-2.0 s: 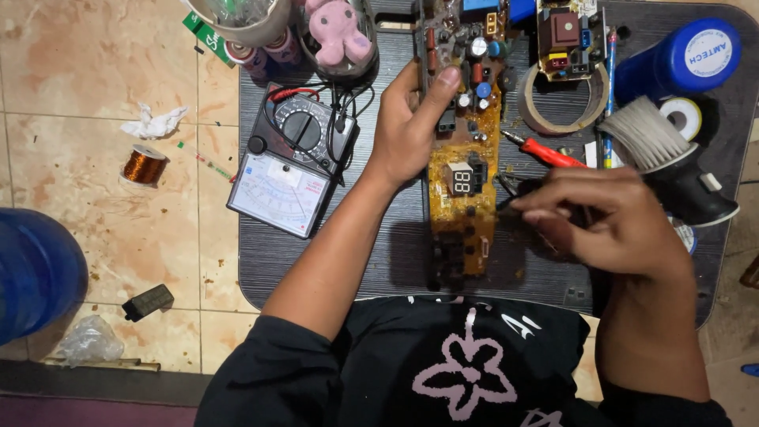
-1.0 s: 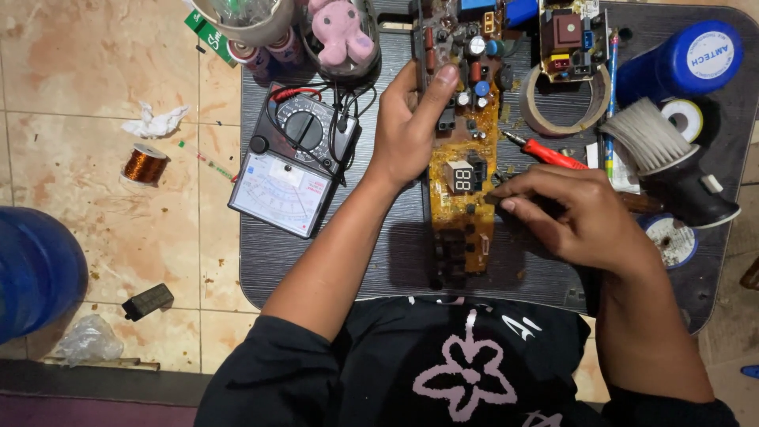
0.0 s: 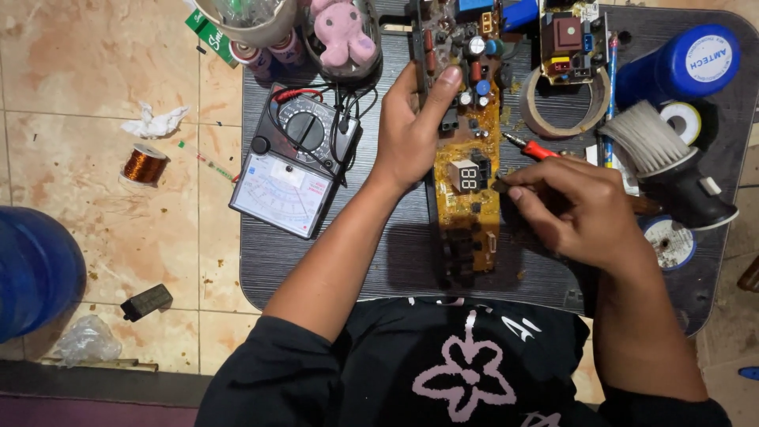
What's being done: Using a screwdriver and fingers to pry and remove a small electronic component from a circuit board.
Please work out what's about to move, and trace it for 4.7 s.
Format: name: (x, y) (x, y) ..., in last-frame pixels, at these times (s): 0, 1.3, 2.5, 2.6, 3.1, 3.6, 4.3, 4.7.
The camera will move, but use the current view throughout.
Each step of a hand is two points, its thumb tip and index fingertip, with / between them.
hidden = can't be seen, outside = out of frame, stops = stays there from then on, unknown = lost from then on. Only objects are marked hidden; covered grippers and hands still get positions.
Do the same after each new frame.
small metal scraper blade: (502, 185) (494, 194) (504, 185) (496, 191) (493, 194) (516, 181) (596, 199) (593, 190)
right hand: (514, 193)/(510, 181) (504, 193)/(494, 192) (518, 191)/(507, 180) (508, 199)/(497, 185) (484, 203)/(492, 192) (528, 173)/(534, 168) (606, 199)/(613, 189) (603, 189)/(608, 184)

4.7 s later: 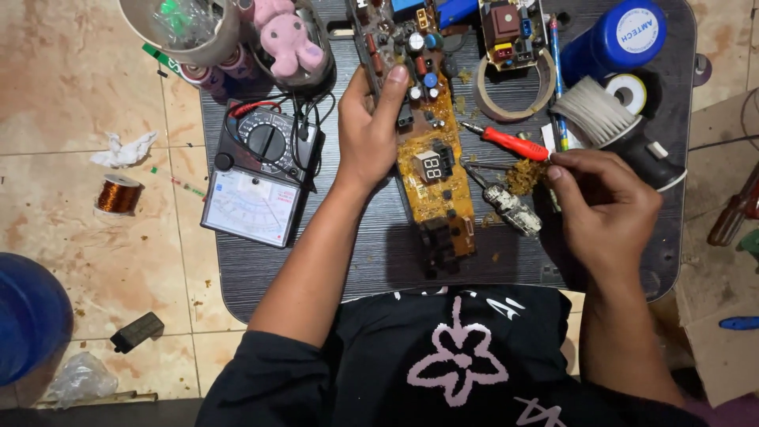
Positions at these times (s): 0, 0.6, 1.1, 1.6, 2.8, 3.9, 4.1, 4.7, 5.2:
small metal scraper blade: (546, 167) (541, 174) (532, 169) hidden (554, 182) hidden hidden hidden hidden
right hand: (554, 165)/(558, 160) (555, 173)/(555, 173) (547, 170)/(544, 165) (546, 189)/(540, 180) (572, 188)/(571, 183) (550, 191)/(538, 184) (540, 202)/(527, 192) (537, 200)/(536, 200) (544, 201)/(544, 204)

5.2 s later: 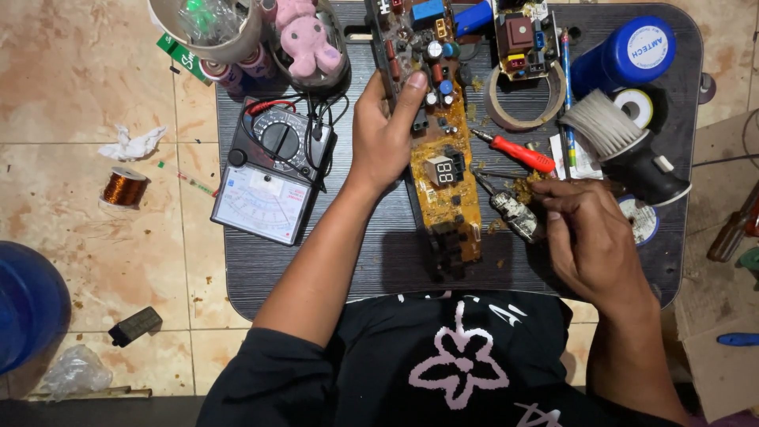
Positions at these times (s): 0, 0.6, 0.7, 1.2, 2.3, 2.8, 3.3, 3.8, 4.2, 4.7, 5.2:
long yellow circuit board: (439, 133) (439, 133) (439, 133) (439, 132) (439, 132) (439, 132) (439, 132) (439, 132) (432, 139) (433, 144) (440, 150)
small metal scraper blade: hidden hidden hidden hidden hidden (550, 191) (573, 186) (597, 172) (536, 163) (483, 136) (485, 125)
left hand: (418, 80)/(425, 76) (418, 79)/(425, 76) (420, 79)/(424, 75) (419, 79)/(424, 73) (419, 80)/(423, 75) (419, 81)/(424, 77) (419, 79)/(424, 72) (420, 79)/(424, 74) (408, 84)/(426, 72) (388, 103)/(430, 67) (408, 104)/(435, 80)
right hand: (553, 209)/(553, 212) (558, 216)/(559, 219) (558, 218)/(559, 220) (559, 221)/(559, 221) (554, 219)/(549, 216) (565, 195)/(558, 195) (599, 192)/(595, 189) (618, 179)/(626, 174) (549, 171)/(553, 155) (495, 144)/(492, 124) (497, 131)/(497, 120)

